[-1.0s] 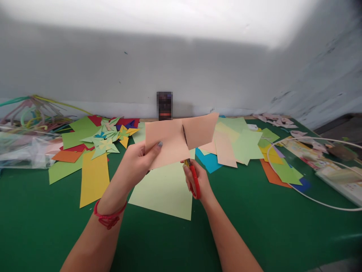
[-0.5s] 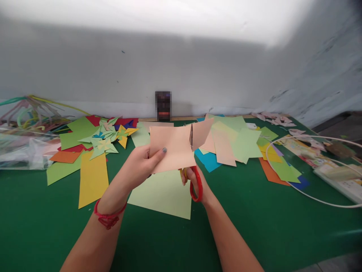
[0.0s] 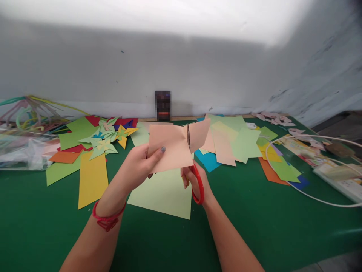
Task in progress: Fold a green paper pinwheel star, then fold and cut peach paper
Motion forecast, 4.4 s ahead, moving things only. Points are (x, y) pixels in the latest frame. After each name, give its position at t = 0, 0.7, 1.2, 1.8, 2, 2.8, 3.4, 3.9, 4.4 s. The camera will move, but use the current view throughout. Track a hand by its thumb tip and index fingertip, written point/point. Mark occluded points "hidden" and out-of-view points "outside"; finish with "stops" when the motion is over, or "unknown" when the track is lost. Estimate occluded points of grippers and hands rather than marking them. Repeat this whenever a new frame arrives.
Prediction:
left hand: (165, 151)/(156, 162) (166, 151)/(152, 164) (166, 152)/(157, 165) (166, 152)/(161, 164) (166, 152)/(162, 163) (165, 152)/(157, 164) (163, 153)/(146, 162) (166, 156)/(149, 165) (162, 153)/(151, 165)
right hand: (182, 165)/(181, 166) (182, 164)/(179, 165) (183, 164)/(180, 166) (184, 164)/(182, 169) (183, 164)/(181, 169) (183, 166)/(180, 166) (182, 170)/(178, 167) (180, 171)/(181, 167) (183, 167)/(182, 179)

